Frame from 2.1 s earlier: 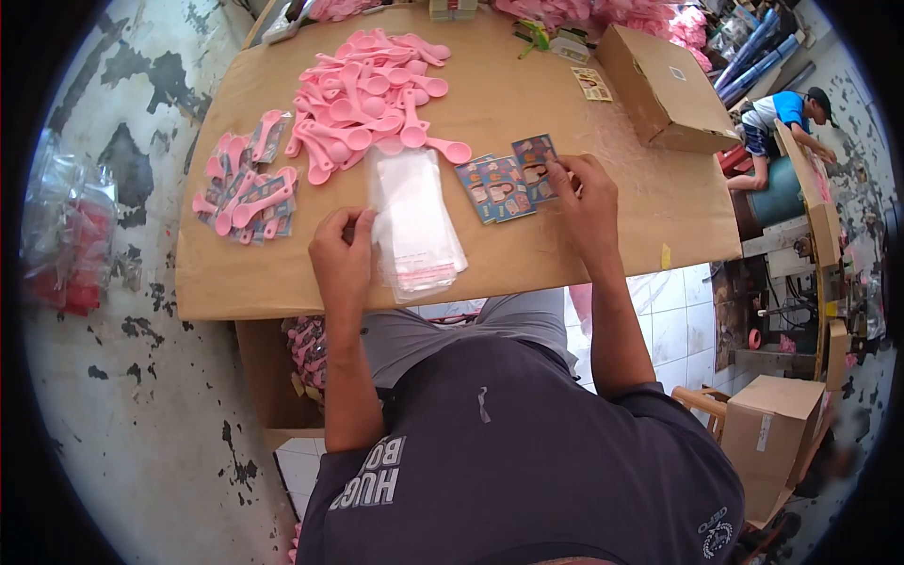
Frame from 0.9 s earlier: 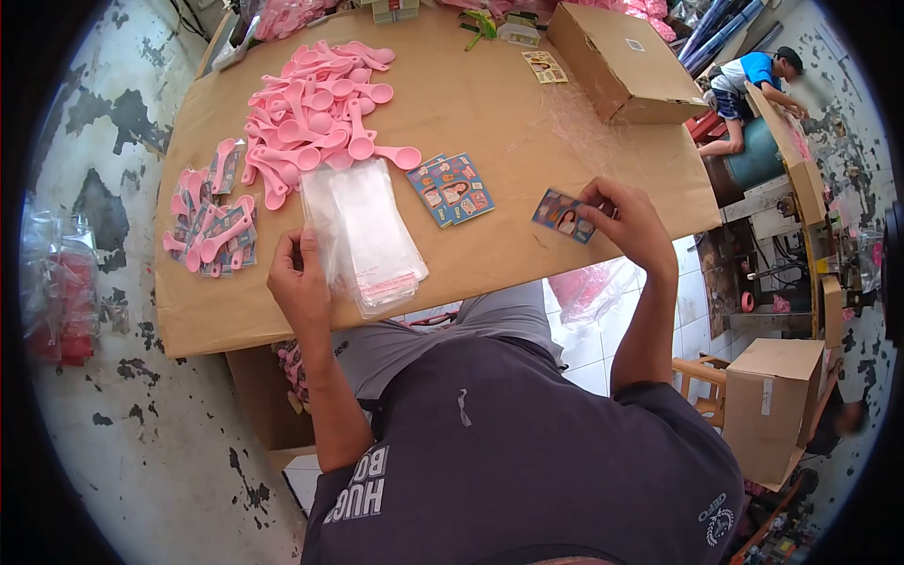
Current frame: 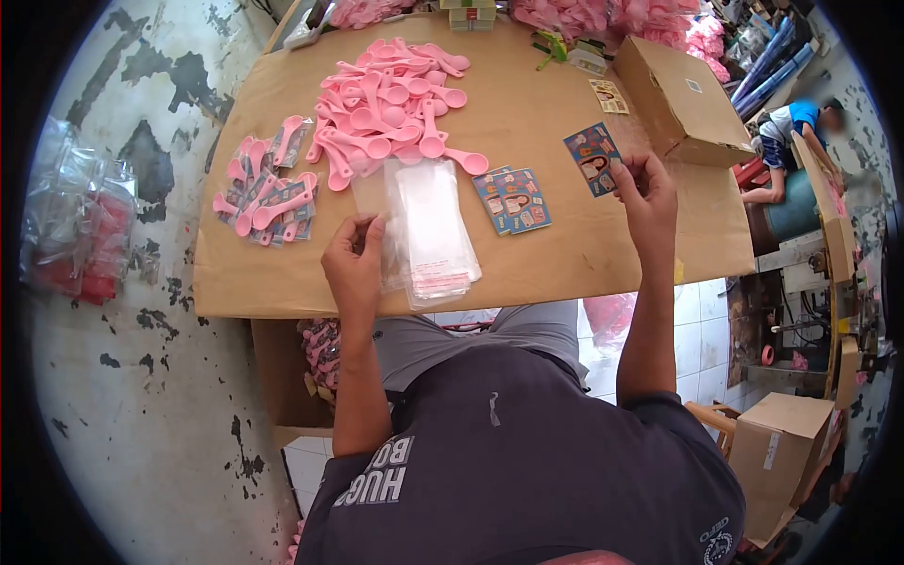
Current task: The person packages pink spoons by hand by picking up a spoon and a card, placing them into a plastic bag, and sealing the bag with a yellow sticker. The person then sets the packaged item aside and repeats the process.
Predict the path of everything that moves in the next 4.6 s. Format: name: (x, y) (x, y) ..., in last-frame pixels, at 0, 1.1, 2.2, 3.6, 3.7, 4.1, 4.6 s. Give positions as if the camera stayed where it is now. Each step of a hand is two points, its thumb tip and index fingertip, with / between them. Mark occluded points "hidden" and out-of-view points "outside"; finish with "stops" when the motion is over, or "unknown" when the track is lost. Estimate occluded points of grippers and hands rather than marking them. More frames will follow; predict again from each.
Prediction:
blue printed card: (596, 158) (481, 215) (457, 245) (452, 246) (451, 244) (438, 236) (348, 245)
clear plastic bag: (376, 223) (360, 227) (409, 216) (453, 249) (452, 247) (444, 241) (348, 245)
left hand: (379, 215)/(376, 213) (358, 214)/(352, 197) (421, 213)/(420, 194) (446, 217)/(436, 167) (449, 215)/(441, 165) (443, 218)/(441, 175) (326, 219)/(336, 200)
right hand: (616, 159)/(617, 165) (506, 214)/(506, 205) (482, 245)/(479, 242) (475, 245)/(486, 247) (474, 246)/(487, 246) (460, 253)/(479, 233) (460, 144)/(472, 133)

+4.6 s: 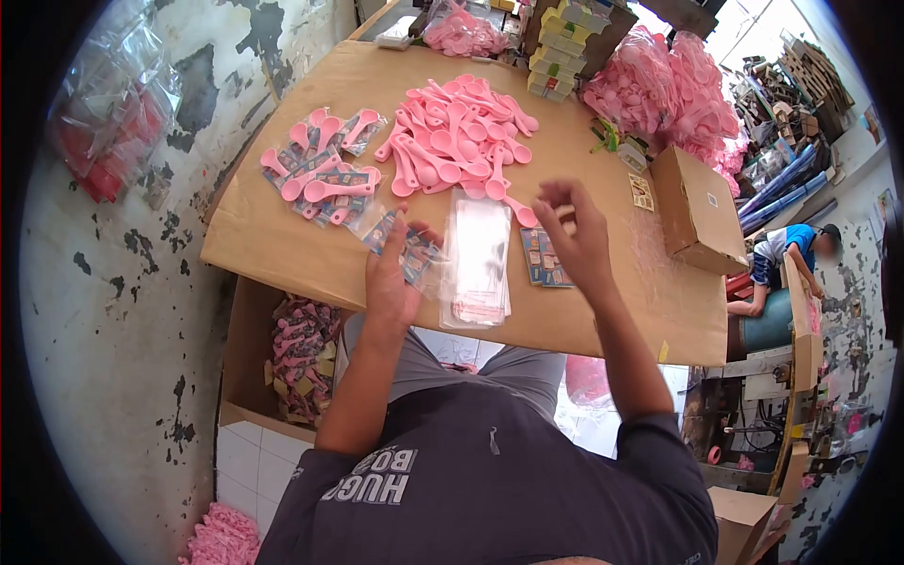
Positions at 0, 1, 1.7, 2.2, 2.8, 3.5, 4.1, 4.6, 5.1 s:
blue printed card: (404, 249) (405, 243) (407, 244) (401, 248) (444, 241) (499, 267) (529, 288) (524, 305) (530, 312)
clear plastic bag: (404, 249) (405, 243) (407, 244) (401, 248) (444, 241) (506, 272) (537, 303) (525, 298) (531, 304)
pink plastic spoon: hidden hidden hidden (606, 153) (505, 274) (496, 251) (533, 284) (526, 305) hidden
left hand: (395, 216)/(404, 203) (402, 216)/(413, 206) (403, 216)/(413, 205) (394, 219)/(405, 207) (418, 218)/(437, 188) (498, 232)/(513, 220) (523, 244)/(553, 244) (532, 276)/(529, 253) (538, 290)/(530, 242)
right hand: (543, 198)/(552, 192) (521, 109)/(528, 100) (555, 139)/(558, 123) (602, 143)/(603, 136) (547, 284)/(550, 282) (542, 292)/(565, 270) (546, 289)/(544, 268) (541, 292)/(564, 249) (552, 261)/(560, 241)

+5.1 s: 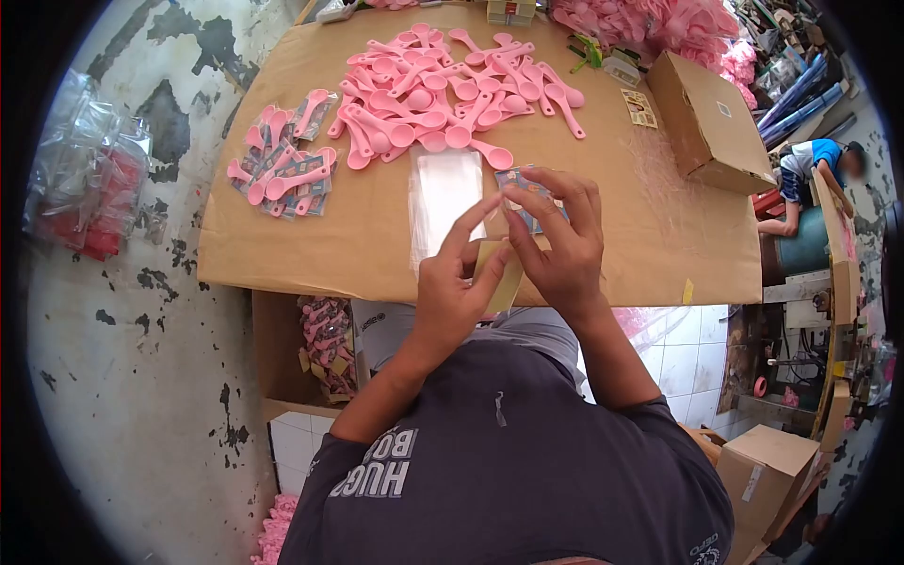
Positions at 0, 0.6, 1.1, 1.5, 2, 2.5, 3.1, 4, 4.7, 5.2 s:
blue printed card: (497, 275) (497, 279) (482, 260) (500, 256) (499, 271) (497, 274) (468, 265) (328, 206) stops
clear plastic bag: (497, 266) (497, 272) (482, 256) (500, 252) (499, 268) (497, 273) (468, 265) (324, 207) stops
pink plastic spoon: hidden hidden (483, 256) (501, 249) hidden hidden hidden (321, 205) stops
blue printed card: (538, 198) (538, 198) (538, 198) (538, 198) (538, 198) (538, 198) (538, 198) (538, 198) (546, 193) (510, 240)
clear plastic bag: hidden hidden hidden hidden hidden hidden (435, 210) (443, 247) (425, 235) (413, 216)
left hand: (505, 247)/(488, 192) (508, 260)/(498, 204) (475, 230)/(479, 213) (484, 233)/(487, 216) (467, 250)/(473, 235) (479, 254)/(476, 226) (429, 271)/(435, 246) (430, 229)/(445, 239) (424, 227)/(430, 213) (426, 205)/(431, 189)
right hand: (517, 210)/(517, 185) (539, 208)/(544, 194) (575, 235)/(559, 216) (533, 227)/(529, 220) (534, 244)/(525, 239) (513, 257)/(519, 248) (518, 239)/(525, 218) (477, 273)/(470, 262) (550, 195)/(563, 197) (527, 239)/(519, 236)

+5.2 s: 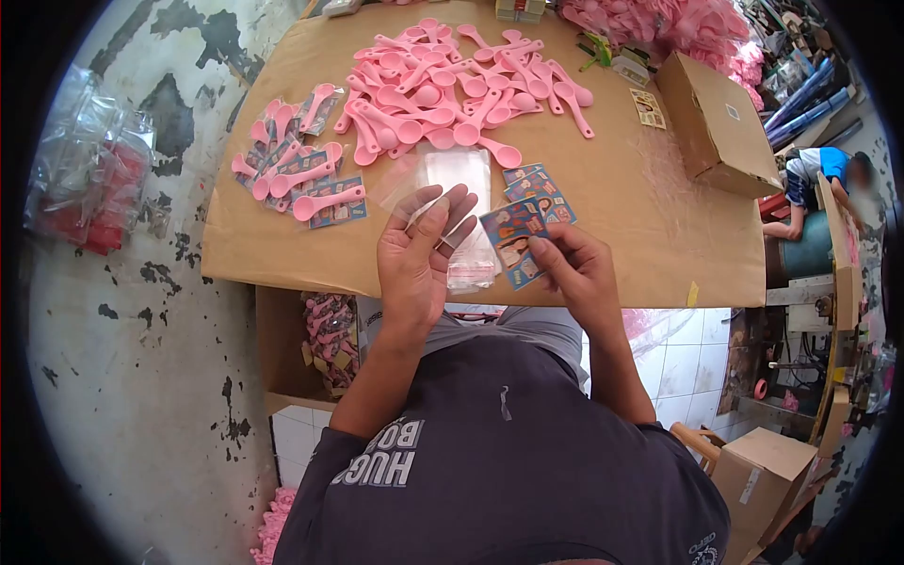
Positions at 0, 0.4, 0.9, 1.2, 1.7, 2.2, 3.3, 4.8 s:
blue printed card: (518, 240) (501, 253) (489, 228) (495, 244) (495, 258) (445, 237) (355, 244) (442, 248)
clear plastic bag: (421, 215) (457, 230) (490, 224) (496, 241) (496, 256) (444, 240) (362, 246) (451, 252)
pink plastic spoon: (573, 109) (573, 109) (573, 109) (573, 109) (573, 109) (573, 109) (609, 101) (440, 232)
left hand: (434, 204)/(439, 187) (459, 212)/(459, 192) (499, 234)/(495, 207) (497, 234)/(477, 175) (471, 212)/(466, 149) (442, 199)/(459, 181) (331, 210)/(352, 198) (418, 203)/(450, 187)
right hand: (536, 239)/(527, 236) (528, 254)/(525, 245) (534, 240)/(538, 230) (521, 248)/(517, 247) (517, 263)/(516, 258) (496, 281)/(512, 257) (616, 120)/(620, 117) (477, 270)/(500, 235)

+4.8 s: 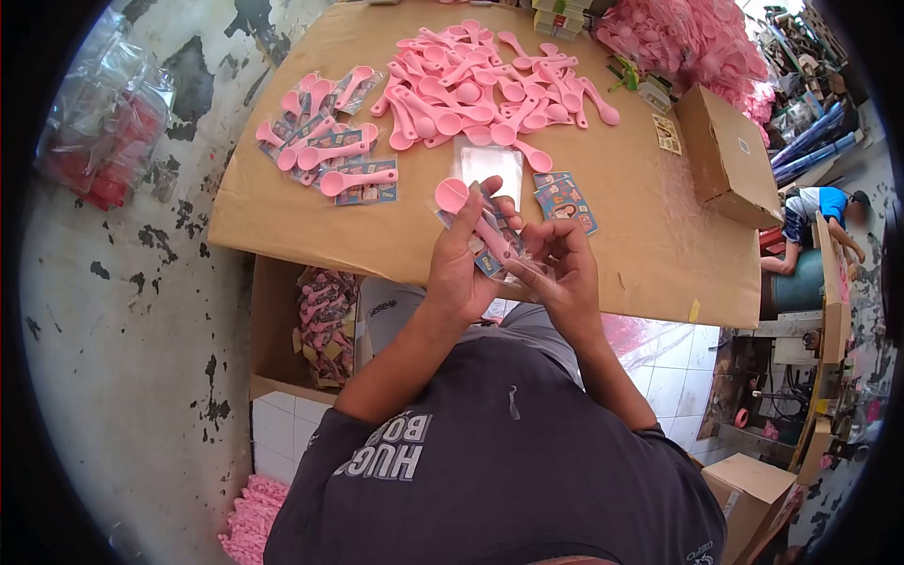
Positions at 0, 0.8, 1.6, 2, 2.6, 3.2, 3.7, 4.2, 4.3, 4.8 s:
blue printed card: (482, 236) (529, 252) (536, 281) (544, 289) (535, 299) (549, 305) (535, 283) (541, 275) (545, 273) (553, 284)
clear plastic bag: (487, 242) (553, 271) (539, 271) (548, 278) (539, 288) (554, 294) (536, 279) (543, 271) (546, 270) (556, 281)
pink plastic spoon: (477, 222) (529, 243) hidden hidden hidden hidden (536, 275) (545, 267) (548, 266) (547, 276)
left hand: (465, 189)/(494, 179) (503, 193)/(540, 192) (550, 253)/(544, 203) (555, 268)/(562, 212) (548, 271)/(543, 210) (560, 283)/(565, 227) (537, 253)/(540, 231) (540, 248)/(546, 232) (539, 246)/(544, 229) (526, 256)/(535, 252)
right hand: (512, 262)/(535, 231) (552, 261)/(549, 239) (573, 226)/(582, 199) (584, 228)/(588, 210) (578, 230)/(581, 215) (593, 225)/(591, 220) (698, 210)/(684, 198) (577, 245)/(564, 237) (581, 244)/(572, 235) (591, 261)/(584, 260)

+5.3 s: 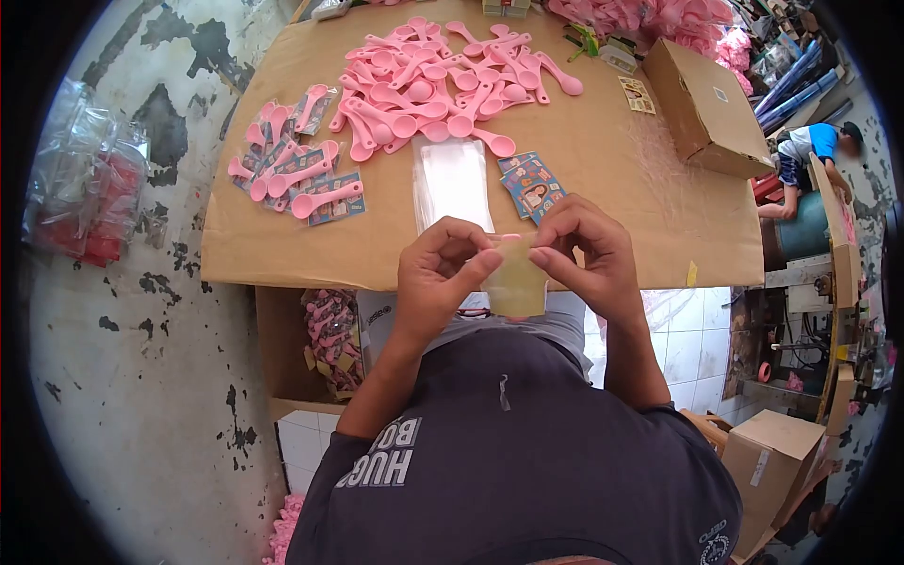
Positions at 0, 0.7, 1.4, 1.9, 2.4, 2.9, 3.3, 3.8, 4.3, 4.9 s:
blue printed card: (517, 277) (325, 159) (333, 182) stops
clear plastic bag: (517, 275) (326, 159) (329, 182) stops
pink plastic spoon: (516, 274) (319, 160) (325, 181) stops
blue printed card: (535, 191) (535, 191) (535, 191) (535, 191) (535, 191) (540, 184) (495, 220) (481, 228) (469, 219) (468, 242)
clear plastic bag: hidden (451, 208) (447, 211) (443, 224) (341, 217) (395, 206) (414, 209) (447, 205) (470, 219) (468, 242)
left hand: (486, 252)/(487, 237) (334, 188)/(326, 172) (407, 217)/(419, 223) (439, 209)/(444, 205) (351, 199)/(356, 197) (408, 201)/(412, 186) (423, 196)/(425, 178) (466, 210)/(469, 193) (489, 219)/(486, 186) (454, 208)/(442, 151)
right hand: (539, 255)/(543, 248) (576, 214)/(583, 201) (477, 219)/(481, 212) (471, 249)/(475, 222) (474, 242)/(479, 217) (554, 183)/(568, 185) (512, 219)/(509, 224) (508, 232)/(504, 225) (504, 220)/(499, 211) (490, 240)/(499, 243)

